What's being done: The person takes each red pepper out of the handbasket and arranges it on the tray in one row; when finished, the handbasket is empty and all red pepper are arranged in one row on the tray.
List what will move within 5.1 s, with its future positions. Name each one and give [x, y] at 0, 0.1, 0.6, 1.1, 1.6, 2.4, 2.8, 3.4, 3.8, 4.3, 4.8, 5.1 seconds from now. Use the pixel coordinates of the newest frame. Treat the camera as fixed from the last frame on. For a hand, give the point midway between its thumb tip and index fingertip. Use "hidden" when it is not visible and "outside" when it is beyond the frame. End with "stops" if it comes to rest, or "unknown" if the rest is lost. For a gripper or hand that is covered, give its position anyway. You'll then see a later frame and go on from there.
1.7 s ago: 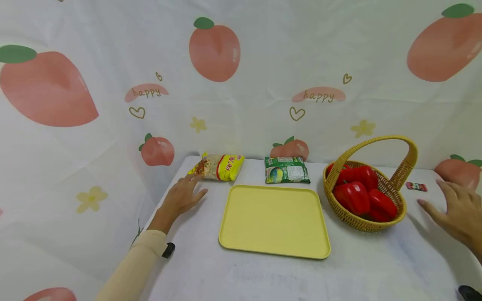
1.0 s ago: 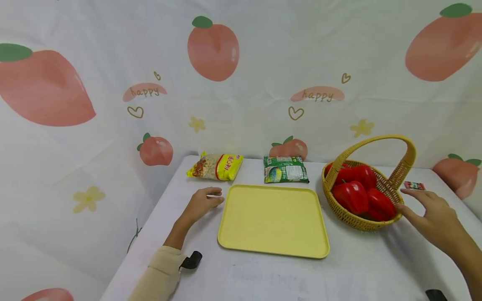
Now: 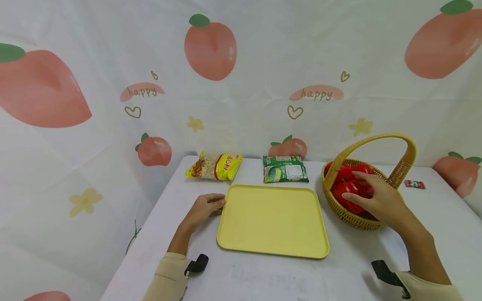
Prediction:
red bell pepper: [349, 196] [349, 196] [349, 196] [349, 196] [354, 192] [355, 190] [336, 193] [305, 197] [283, 193] [259, 189] [248, 191] [245, 192]
right hand: [349, 186] [348, 187] [344, 189] [348, 193] [357, 191] [358, 188] [339, 193] [308, 197] [285, 194] [261, 190] [248, 191] [246, 192]

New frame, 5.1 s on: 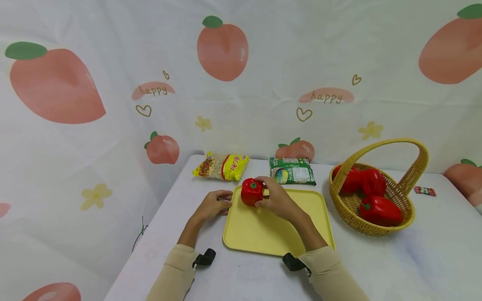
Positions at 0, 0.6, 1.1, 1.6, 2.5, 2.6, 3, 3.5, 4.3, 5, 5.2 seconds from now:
right hand: [252, 192] [252, 193] [253, 191] [266, 188] [326, 201] [336, 203] [362, 200] [373, 197] [376, 205] stops

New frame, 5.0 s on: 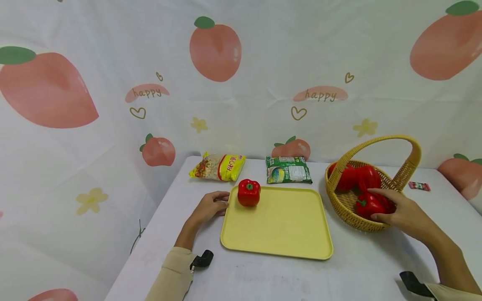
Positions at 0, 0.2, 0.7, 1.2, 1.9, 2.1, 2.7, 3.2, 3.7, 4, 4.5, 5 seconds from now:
red bell pepper: [374, 206] [373, 205] [375, 199] [378, 195] [366, 193] [355, 194] [314, 192] [293, 191] [289, 195] stops
right hand: [371, 204] [370, 204] [375, 196] [381, 195] [373, 193] [361, 195] [317, 193] [296, 191] [291, 194] stops

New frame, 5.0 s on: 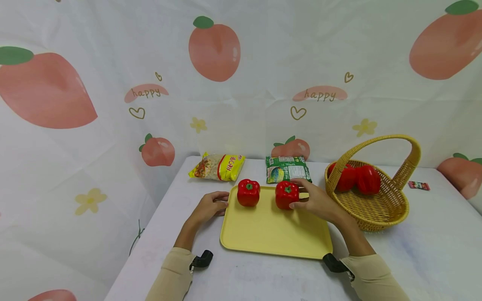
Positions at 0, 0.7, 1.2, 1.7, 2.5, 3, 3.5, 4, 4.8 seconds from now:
right hand: [288, 193] [298, 194] [328, 197] [358, 181] [354, 162] [344, 167] [343, 169] [339, 175] [342, 175]

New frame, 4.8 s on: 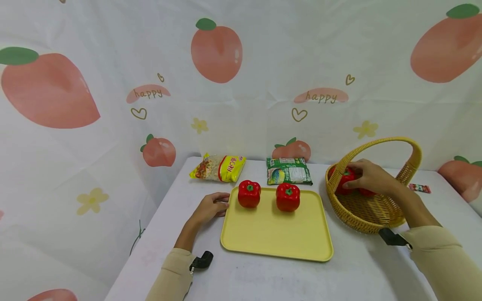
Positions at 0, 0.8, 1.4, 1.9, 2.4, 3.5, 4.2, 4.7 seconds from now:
red bell pepper: [345, 180] [362, 186] [353, 203] [314, 216] [285, 217] [254, 224] stops
right hand: [343, 177] [364, 184] [353, 201] [311, 215] [282, 217] [249, 224] stops

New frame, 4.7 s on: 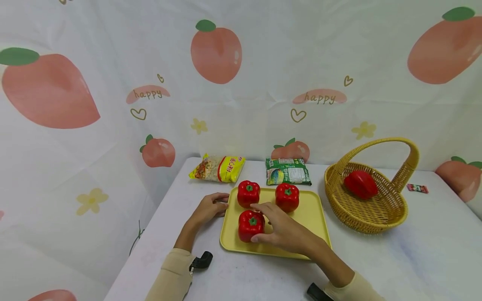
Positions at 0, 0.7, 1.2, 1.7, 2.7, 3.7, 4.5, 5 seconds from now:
right hand: [249, 225] [278, 199] [312, 183] [341, 178] [363, 169] [356, 167] [357, 174] [359, 175]

